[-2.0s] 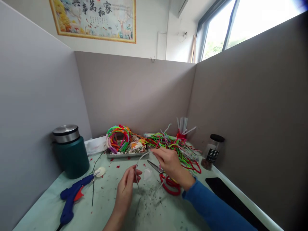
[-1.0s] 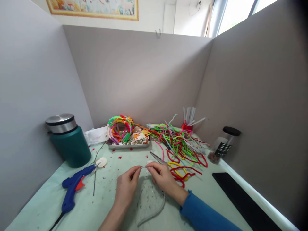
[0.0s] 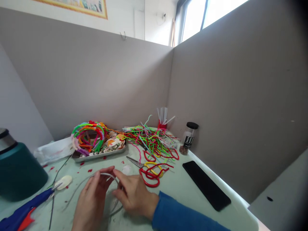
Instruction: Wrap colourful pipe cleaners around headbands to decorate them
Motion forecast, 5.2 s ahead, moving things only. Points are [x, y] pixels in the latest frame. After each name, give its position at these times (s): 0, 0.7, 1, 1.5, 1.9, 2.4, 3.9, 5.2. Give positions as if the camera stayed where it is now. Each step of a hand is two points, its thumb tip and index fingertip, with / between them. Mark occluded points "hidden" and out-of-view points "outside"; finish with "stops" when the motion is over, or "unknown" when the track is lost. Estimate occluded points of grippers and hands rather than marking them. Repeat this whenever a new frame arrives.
thin grey headband: [114, 177] [85, 212] [111, 212] [111, 212] [111, 212] [111, 212] [88, 198] [88, 197]
red pipe cleaner: [159, 166] [154, 169] [125, 169] [111, 173] [124, 168] [125, 164] [127, 162] [125, 161]
left hand: [103, 172]/[109, 171] [123, 190]/[122, 197] [122, 181]/[125, 177] [103, 172]/[112, 177] [108, 179]/[111, 187] [105, 181]/[106, 187] [121, 181]/[120, 185] [120, 184]/[119, 186]
right hand: [113, 193]/[114, 171] [158, 165]/[158, 168] [137, 167]/[136, 168] [129, 174]/[127, 178] [140, 161]/[139, 162] [146, 154]/[145, 155] [122, 179]/[124, 182] [123, 186]/[122, 189]

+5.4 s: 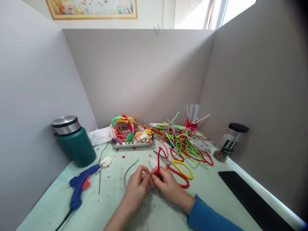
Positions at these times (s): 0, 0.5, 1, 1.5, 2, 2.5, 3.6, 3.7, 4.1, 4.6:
thin grey headband: [125, 179] [125, 179] [125, 178] [124, 179] [144, 197] stops
red pipe cleaner: [159, 154] [160, 154] [157, 152] [157, 153] [147, 143] [128, 146] [131, 145] [132, 143] [130, 145] [129, 146]
red and yellow handled scissors: [173, 166] [173, 166] [173, 166] [173, 166] [173, 166] [171, 164] [159, 170] stops
left hand: [150, 175]/[150, 175] [150, 174]/[150, 174] [152, 175]/[152, 179] [151, 175]/[152, 178] [146, 166]/[145, 169] [139, 163]/[138, 167] [135, 162]/[136, 162] stops
right hand: [153, 176]/[152, 179] [153, 170]/[154, 174] [154, 168]/[156, 174] [154, 169]/[156, 174] [164, 161]/[162, 162] [174, 166]/[174, 162] [162, 177]/[156, 165] [162, 177]/[157, 165] [164, 176]/[157, 165] [164, 176]/[158, 166]

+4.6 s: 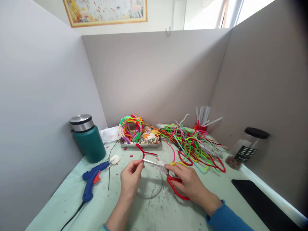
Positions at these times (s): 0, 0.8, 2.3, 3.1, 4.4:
thin grey headband: [150, 198] [150, 198] [133, 179] [130, 171] [129, 165]
red pipe cleaner: [138, 146] [129, 145] [169, 154] [178, 154] [174, 161]
red and yellow handled scissors: [169, 171] [177, 166] [182, 164] stops
left hand: [144, 162]/[143, 162] [138, 159]/[137, 158] [162, 179]/[165, 186] [154, 179]/[156, 176] [153, 166]/[154, 165]
right hand: [173, 178]/[166, 168] [180, 168]/[177, 161] [167, 166]/[170, 172] [170, 164]/[169, 164] [162, 165]/[159, 164]

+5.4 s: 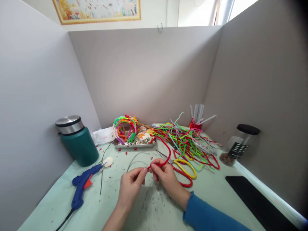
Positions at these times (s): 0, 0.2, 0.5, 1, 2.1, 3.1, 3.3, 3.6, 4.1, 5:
thin grey headband: [131, 161] [132, 165] [124, 168] [121, 170] [127, 167] [119, 169] [119, 171] [120, 170] [121, 168] [123, 166]
red pipe cleaner: [169, 155] [172, 154] [140, 167] [164, 210] [164, 205] [168, 201] [170, 194] [170, 198] [170, 201] [171, 189]
left hand: [147, 168]/[148, 178] [152, 173]/[152, 183] [151, 178]/[152, 188] [144, 173]/[149, 168] [146, 169]/[147, 174] [144, 176]/[145, 179] [146, 174]/[149, 174] [145, 176]/[148, 178] [143, 169]/[145, 169] [140, 166]/[142, 169]
right hand: [152, 164]/[152, 166] [153, 164]/[153, 167] [153, 170]/[151, 173] [151, 177]/[146, 175] [152, 174]/[150, 176] [150, 177]/[145, 177] [152, 170]/[148, 169] [151, 175]/[146, 174] [149, 177]/[144, 177] [148, 180]/[145, 174]

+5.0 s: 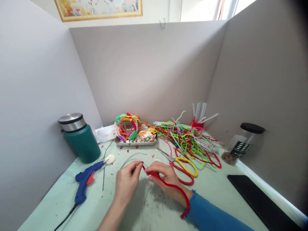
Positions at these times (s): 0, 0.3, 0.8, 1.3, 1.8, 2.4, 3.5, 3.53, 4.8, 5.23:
red pipe cleaner: [172, 186] [179, 168] [178, 179] [172, 188] [176, 177] [177, 172] [168, 192] [168, 192] [156, 183] [151, 160]
left hand: [141, 164]/[143, 167] [144, 168]/[145, 170] [152, 180]/[152, 187] [143, 168]/[146, 166] [143, 166]/[144, 169] [151, 178]/[151, 183] [145, 168]/[148, 167] [145, 167]/[148, 168] [148, 176]/[150, 178] [149, 174]/[150, 176]
right hand: [150, 177]/[146, 171] [156, 159]/[153, 161] [153, 166]/[150, 170] [149, 178]/[144, 177] [151, 169]/[148, 171] [154, 164]/[154, 170] [147, 181]/[144, 181] [147, 182]/[144, 181] [151, 166]/[149, 173] [152, 167]/[151, 170]

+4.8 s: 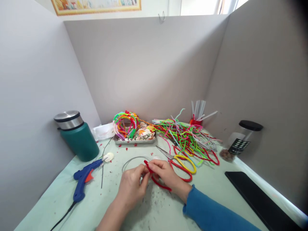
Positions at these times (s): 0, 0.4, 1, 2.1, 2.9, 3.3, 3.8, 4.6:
thin grey headband: [126, 163] [125, 162] [122, 163] [123, 163] [139, 160] [127, 159] [123, 162] [134, 160]
red pipe cleaner: [155, 180] [150, 158] [132, 164] [145, 207] [155, 191] [163, 195] [159, 201] [159, 201]
left hand: [147, 173]/[149, 176] [148, 171]/[149, 173] [141, 171]/[145, 173] [143, 169]/[147, 166] [145, 166]/[142, 174] [148, 174]/[146, 182] [142, 170]/[148, 167] [146, 167]/[147, 169]
right hand: [149, 164]/[147, 171] [151, 165]/[150, 168] [148, 176]/[145, 177] [149, 170]/[148, 163] [148, 166]/[148, 168] [148, 167]/[150, 170] [148, 171]/[145, 173] [148, 170]/[147, 175]

